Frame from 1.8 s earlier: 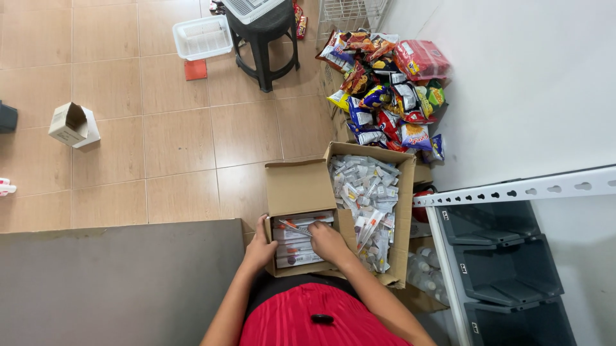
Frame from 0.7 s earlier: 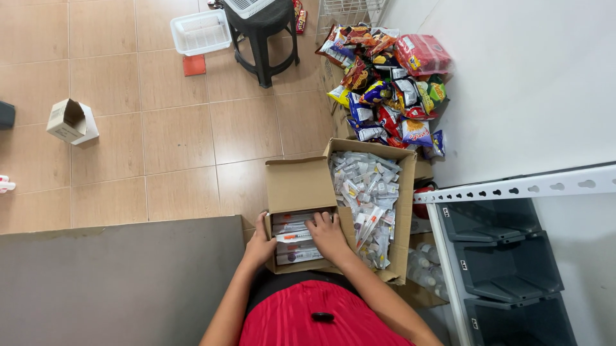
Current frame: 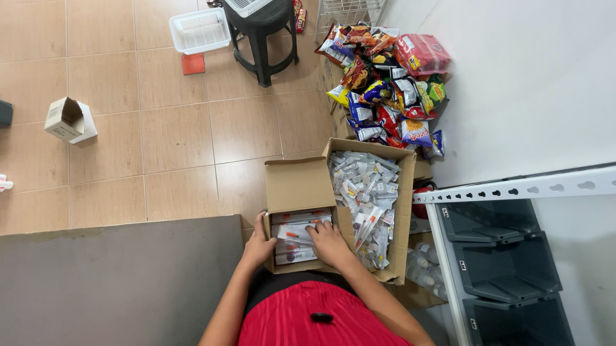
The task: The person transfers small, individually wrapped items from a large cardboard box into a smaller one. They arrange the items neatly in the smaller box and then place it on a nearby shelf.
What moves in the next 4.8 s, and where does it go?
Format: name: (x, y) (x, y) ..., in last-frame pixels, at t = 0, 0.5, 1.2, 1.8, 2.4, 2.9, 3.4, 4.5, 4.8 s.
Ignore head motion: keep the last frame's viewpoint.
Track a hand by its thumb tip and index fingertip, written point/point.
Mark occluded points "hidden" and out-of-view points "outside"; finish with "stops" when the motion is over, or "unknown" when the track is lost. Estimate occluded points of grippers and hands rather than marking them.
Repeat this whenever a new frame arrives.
small cardboard box with hinged lid: (302, 220) (303, 220) (302, 220) (301, 218) (301, 213) (306, 209) (303, 207) (306, 202) (310, 205)
wrapped syringe with orange cap: (298, 236) (297, 238) (295, 237) (289, 222) (303, 227) (300, 220) (301, 216) hidden hidden
bunch of wrapped orange-capped syringes: (368, 226) (368, 226) (368, 226) (368, 226) (368, 226) (368, 226) (368, 226) (383, 202) (380, 213)
left hand: (274, 240)/(261, 210) (274, 239)/(261, 210) (274, 239)/(261, 210) (273, 237)/(260, 209) (271, 235)/(260, 205) (277, 230)/(265, 201) (277, 230)/(264, 201) (280, 227)/(267, 200) (282, 227)/(270, 198)
right hand: (317, 244)/(309, 229) (309, 251)/(301, 235) (307, 258)/(301, 246) (297, 238)/(288, 222) (359, 319)/(358, 323) (313, 245)/(309, 236) (314, 221)/(312, 216) (369, 214)/(377, 208) (363, 222)/(363, 213)

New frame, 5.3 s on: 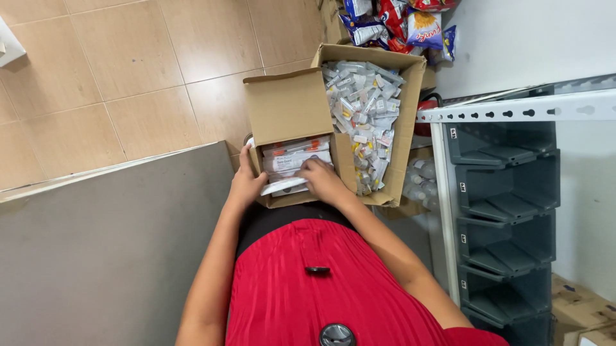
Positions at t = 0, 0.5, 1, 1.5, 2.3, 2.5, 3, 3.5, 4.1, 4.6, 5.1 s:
small cardboard box with hinged lid: (294, 145) (296, 147) (296, 145) (264, 129) (264, 146) (267, 146) (286, 154) (281, 148) (229, 132) (259, 134) (273, 135)
wrapped syringe with orange cap: hidden hidden hidden hidden hidden (348, 130) (273, 171) (283, 163) hidden hidden hidden
left hand: (264, 174)/(246, 143) (266, 174)/(247, 143) (268, 173)/(248, 143) (247, 171)/(225, 146) (241, 183)/(215, 156) (242, 180)/(219, 152) (258, 181)/(236, 149) (251, 177)/(231, 146) (220, 173)/(191, 154) (241, 172)/(215, 149) (253, 171)/(228, 146)
right hand: (308, 181)/(296, 175) (314, 171)/(309, 163) (332, 161)/(330, 155) (380, 174)/(382, 168) (337, 154)/(334, 151) (345, 138)/(348, 132) (278, 179)/(268, 170) (299, 175)/(291, 164) (374, 130)/(380, 118) (378, 112)/(390, 97) (365, 127)/(372, 124)

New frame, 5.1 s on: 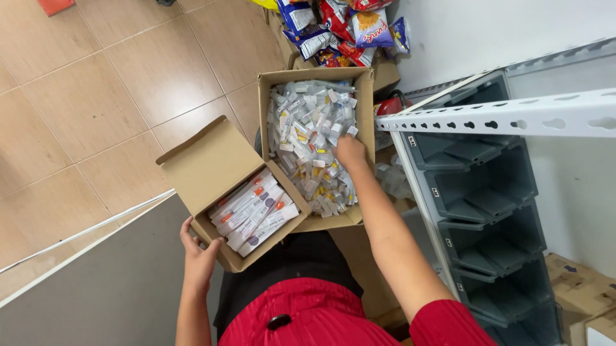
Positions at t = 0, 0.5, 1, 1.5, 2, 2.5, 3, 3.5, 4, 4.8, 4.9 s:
small cardboard box with hinged lid: (233, 194) (226, 194) (222, 200) (223, 210) (231, 211) (235, 208) (238, 209) (241, 207) (237, 209) (247, 202) (252, 201)
bunch of wrapped orange-capped syringes: hidden hidden hidden hidden (316, 175) (322, 167) (323, 159) (326, 148) (320, 149) (314, 210) (286, 230)
left hand: (218, 240)/(189, 218) (215, 240)/(185, 222) (215, 248)/(183, 229) (218, 257)/(186, 240) (228, 258)/(195, 239) (230, 255)/(198, 237) (232, 256)/(198, 237) (234, 254)/(202, 235) (229, 255)/(198, 236) (229, 242)/(201, 217) (231, 241)/(203, 215)
right hand: (333, 151)/(340, 144) (334, 194)/(341, 189) (316, 200)/(320, 185) (327, 186)/(331, 168) (328, 189)/(324, 185) (325, 179)/(330, 167) (319, 164)/(320, 161) (317, 160)/(326, 153) (313, 158)/(316, 160) (332, 223)/(333, 205) (303, 241)/(304, 221)

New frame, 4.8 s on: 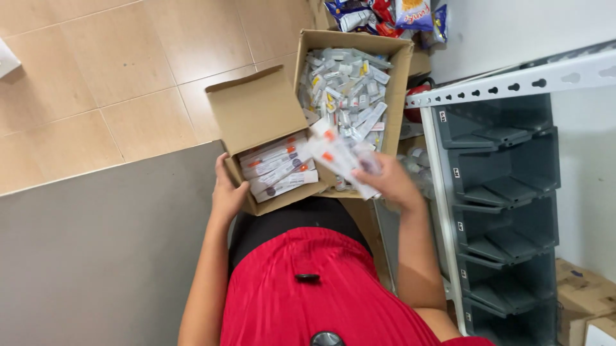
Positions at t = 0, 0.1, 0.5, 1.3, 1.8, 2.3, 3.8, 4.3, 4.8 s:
small cardboard box with hinged lid: (269, 148) (274, 148) (274, 150) (277, 153) (277, 152) (268, 149) (230, 147) (236, 142) (265, 145)
bunch of wrapped orange-capped syringes: (339, 159) (307, 174) (284, 186) (275, 186) (274, 178) hidden hidden hidden hidden
bunch of wrapped orange-capped syringes: hidden hidden hidden hidden hidden hidden (343, 152) (339, 154) (341, 131)
left hand: (244, 184)/(222, 154) (247, 183)/(225, 152) (245, 182)/(221, 151) (245, 183)/(223, 152) (246, 183)/(224, 151) (241, 185)/(218, 155) (222, 191)/(188, 172) (228, 190)/(195, 170) (245, 186)/(217, 158)
right hand: (354, 175)/(356, 160) (323, 188)/(325, 171) (294, 185)/(290, 183) (295, 195)/(283, 179) (298, 178)/(289, 160) (361, 150)/(361, 145) (340, 163)/(343, 156) (343, 162)/(342, 161) (358, 153)/(357, 152)

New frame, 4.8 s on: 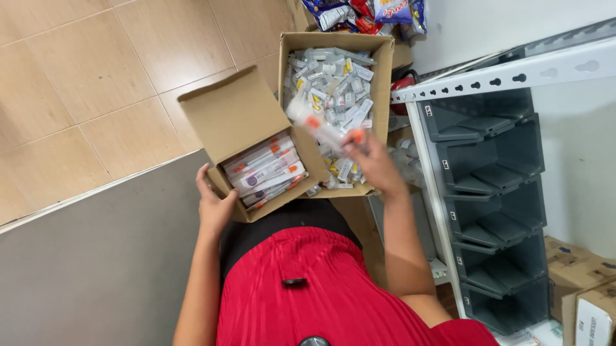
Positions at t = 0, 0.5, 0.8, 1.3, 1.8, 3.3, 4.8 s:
small cardboard box with hinged lid: (251, 148) (266, 156) (266, 158) (263, 158) (199, 150) (195, 157) (247, 158)
bunch of wrapped orange-capped syringes: (325, 129) (281, 169) (281, 170) (265, 170) hidden hidden hidden
left hand: (235, 191)/(203, 166) (241, 193)/(215, 162) (240, 193)/(215, 163) (242, 194)/(216, 164) (201, 196)/(169, 184) (197, 204)/(161, 189) (237, 198)/(207, 177)
right hand: (344, 150)/(343, 149) (289, 173)/(281, 168) (294, 174)/(280, 163) (269, 176)/(253, 161) (329, 131)/(327, 126) (317, 132)/(320, 127) (289, 182)/(293, 176)

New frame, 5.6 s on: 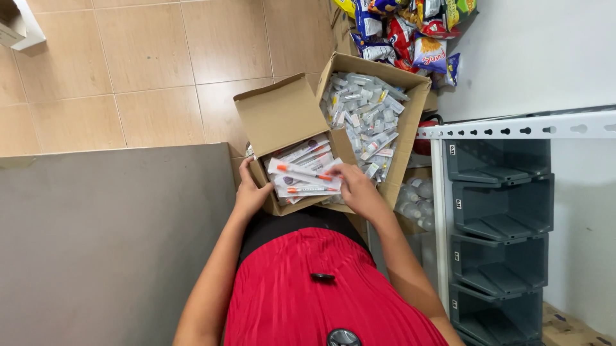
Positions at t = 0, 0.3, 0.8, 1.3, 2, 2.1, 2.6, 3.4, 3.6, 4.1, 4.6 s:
small cardboard box with hinged lid: (292, 150) (294, 151) (297, 151) (297, 153) (296, 154) (296, 153) (296, 155) (278, 145) (238, 135) (232, 141) (233, 140)
bunch of wrapped orange-capped syringes: (304, 176) (298, 178) (300, 184) (302, 175) (291, 185) (292, 183) (305, 182) (295, 179) hidden hidden hidden
left hand: (271, 183)/(249, 156) (273, 185)/(250, 156) (273, 185)/(252, 156) (273, 186)/(252, 156) (274, 186)/(251, 158) (273, 187)/(251, 157) (272, 187)/(250, 158) (259, 182)/(235, 160) (237, 178)/(208, 166) (231, 185)/(202, 173) (235, 182)/(207, 171)
right hand: (345, 181)/(333, 171) (328, 174)/(319, 165) (326, 194)/(321, 176) (328, 182)/(319, 173) (316, 192)/(307, 186) (318, 187)/(308, 179) (332, 181)/(321, 174) (314, 186)/(312, 177) (343, 169)/(341, 163) (328, 186)/(330, 173) (361, 179)/(362, 169)

